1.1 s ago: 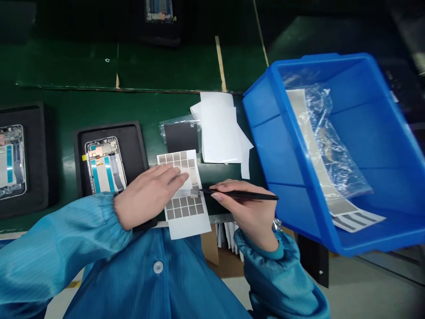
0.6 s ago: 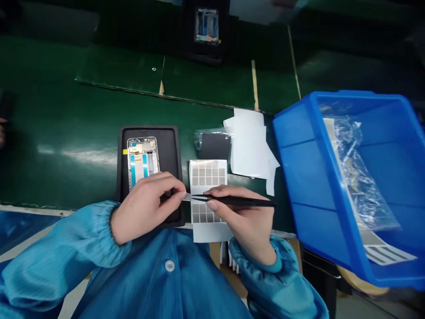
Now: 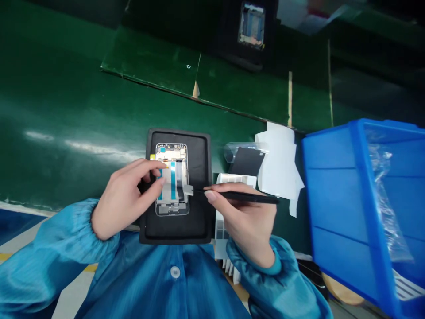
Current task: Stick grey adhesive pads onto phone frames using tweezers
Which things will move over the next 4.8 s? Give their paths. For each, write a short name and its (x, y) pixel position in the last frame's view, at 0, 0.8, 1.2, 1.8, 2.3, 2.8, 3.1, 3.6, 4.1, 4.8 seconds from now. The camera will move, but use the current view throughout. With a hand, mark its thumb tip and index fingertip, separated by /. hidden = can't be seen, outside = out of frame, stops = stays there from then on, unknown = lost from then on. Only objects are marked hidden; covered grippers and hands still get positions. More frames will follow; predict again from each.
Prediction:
black tweezers: (238, 196) (200, 164) (201, 165) (201, 166) (238, 176) (297, 196) (330, 188) (316, 193) (329, 202) (333, 202)
black tray with phone frame: (177, 185) (177, 185) (177, 185) (177, 185) (177, 185) (168, 187) (66, 148) (31, 134) stops
black tray with phone frame: (251, 30) (251, 30) (251, 30) (251, 30) (251, 30) (251, 30) (251, 30) (251, 30) (267, 5) (193, 62)
grey adhesive pad: (188, 190) (167, 163) (167, 164) (169, 164) hidden hidden hidden hidden hidden hidden
left hand: (161, 179)/(166, 169) (156, 180)/(158, 163) (156, 180)/(158, 163) (155, 180)/(165, 162) (156, 181)/(169, 165) (140, 169)/(138, 149) (52, 120)/(38, 99) (249, 83)/(250, 68) (256, 74)/(256, 59) (158, 113)/(154, 97)
right hand: (205, 189)/(211, 186) (177, 163)/(182, 162) (177, 163)/(181, 161) (177, 164)/(181, 162) (203, 167)/(208, 164) (261, 183)/(266, 180) (296, 174)/(299, 173) (293, 181)/(307, 181) (312, 187)/(326, 187) (310, 187)/(324, 188)

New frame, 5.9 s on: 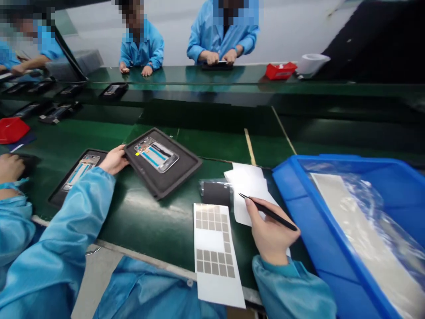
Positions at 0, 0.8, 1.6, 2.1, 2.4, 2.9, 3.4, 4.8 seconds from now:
black tweezers: (268, 212) (261, 190) (258, 201) (257, 199) (262, 195) (239, 191) (178, 176) (176, 176)
black tray with phone frame: (161, 159) (163, 194) stops
left hand: (131, 145)/(133, 147) (219, 191)/(218, 179) (223, 187)/(219, 189) (222, 187)/(218, 190) (215, 184)/(212, 177) (161, 223)/(163, 214) (151, 200)/(153, 190) (153, 200)/(156, 185)
right hand: (246, 200)/(252, 200) (241, 185)/(244, 183) (236, 195)/(241, 190) (237, 192)/(240, 190) (243, 188)/(247, 187) (219, 188)/(224, 189) (164, 177)/(168, 179) (161, 177)/(167, 179)

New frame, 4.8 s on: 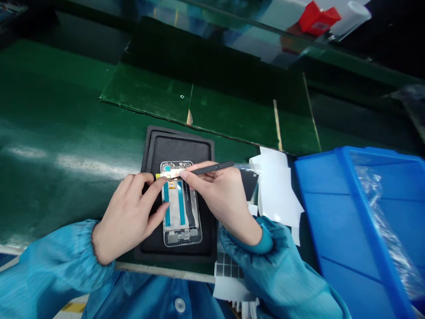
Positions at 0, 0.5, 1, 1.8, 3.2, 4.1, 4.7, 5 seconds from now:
black tweezers: (206, 169) (247, 180) (300, 262) (298, 264) (306, 281) (238, 233) (216, 188) (211, 185)
grey adhesive pad: hidden hidden hidden (249, 240) (228, 250) (182, 225) (175, 189) (172, 187)
left hand: (164, 201)/(165, 178) (164, 202)/(171, 179) (238, 238)/(236, 237) (242, 235)/(247, 227) (227, 246)/(231, 252) (176, 220)/(178, 227) (159, 188)/(162, 182) (161, 188)/(163, 183)
right hand: (180, 171)/(185, 171) (212, 175)/(216, 171) (268, 247)/(272, 244) (271, 253)/(273, 248) (258, 263)/(266, 258) (201, 227)/(207, 222) (189, 184)/(194, 183) (184, 184)/(189, 183)

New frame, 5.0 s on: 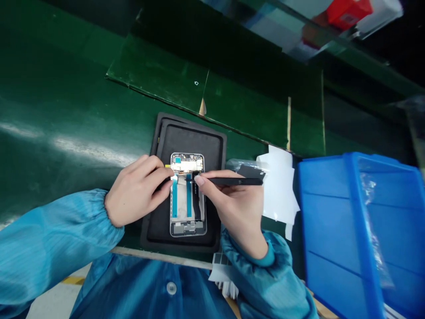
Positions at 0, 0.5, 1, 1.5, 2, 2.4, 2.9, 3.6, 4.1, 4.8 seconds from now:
black tweezers: (226, 181) (224, 181) (224, 180) (224, 180) (223, 180) (221, 182) (247, 200) (304, 251) (313, 249) (295, 267)
black tray with phone frame: (187, 185) (187, 185) (187, 185) (187, 185) (187, 185) (187, 185) (187, 185) (175, 182) (83, 134) (84, 132)
left hand: (171, 180)/(173, 174) (171, 181)/(173, 175) (171, 180)/(173, 175) (171, 180)/(173, 175) (171, 180)/(173, 175) (172, 185)/(179, 176) (173, 190)/(184, 179) (146, 166)/(140, 148) (78, 120)/(57, 94) (242, 241)/(248, 231)
right hand: (196, 177)/(201, 177) (195, 175)/(199, 175) (195, 176)/(199, 176) (195, 176)/(199, 176) (194, 176)/(199, 176) (194, 177)/(197, 176) (214, 191)/(219, 188) (273, 233)/(274, 228) (288, 237)/(286, 232) (272, 257)/(273, 253)

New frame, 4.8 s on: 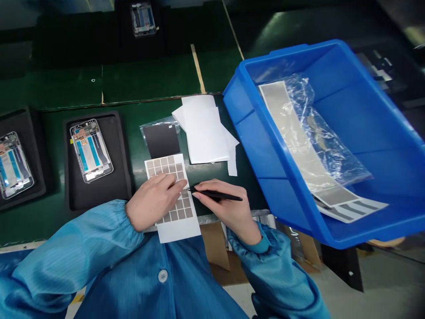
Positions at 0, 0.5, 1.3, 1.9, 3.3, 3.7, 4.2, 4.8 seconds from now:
black tweezers: (215, 193) (215, 194) (179, 194) (138, 185) (103, 140) stops
grey adhesive pad: (185, 193) (185, 193) (148, 199) (119, 197) (93, 158) (93, 157) (94, 157) hidden
left hand: (177, 192)/(184, 182) (177, 193)/(185, 182) (138, 198)/(143, 201) (103, 193)/(111, 188) (92, 177)/(85, 161) (92, 177)/(85, 162) (91, 177)/(86, 162) (94, 178)/(92, 157)
right hand: (196, 193)/(195, 190) (196, 193)/(194, 191) (157, 198)/(158, 193) (126, 192)/(121, 189) (90, 149)/(95, 148) (90, 149)/(95, 150) (91, 149)/(97, 150) (91, 147)/(97, 146)

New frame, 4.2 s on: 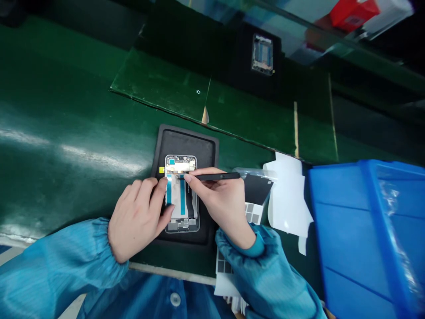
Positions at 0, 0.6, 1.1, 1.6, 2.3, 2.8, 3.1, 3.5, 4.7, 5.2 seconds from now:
black tweezers: (211, 176) (219, 178) (328, 208) (331, 215) (328, 219) (332, 224) (332, 223) (330, 222) (291, 200) (210, 163)
left hand: (170, 203)/(166, 180) (170, 203)/(174, 177) (165, 203)/(170, 181) (249, 201)/(250, 185) (274, 187)/(268, 186) (273, 189)/(257, 188) (271, 188)/(254, 188) (273, 188)/(254, 189) (164, 182)/(166, 174) (166, 181)/(170, 170)
right hand: (187, 174)/(189, 175) (194, 175)/(196, 174) (284, 191)/(290, 187) (301, 199)/(306, 197) (297, 203)/(308, 201) (301, 205)/(311, 205) (300, 205)/(308, 205) (298, 204)/(306, 204) (254, 194)/(254, 192) (186, 165)/(188, 165)

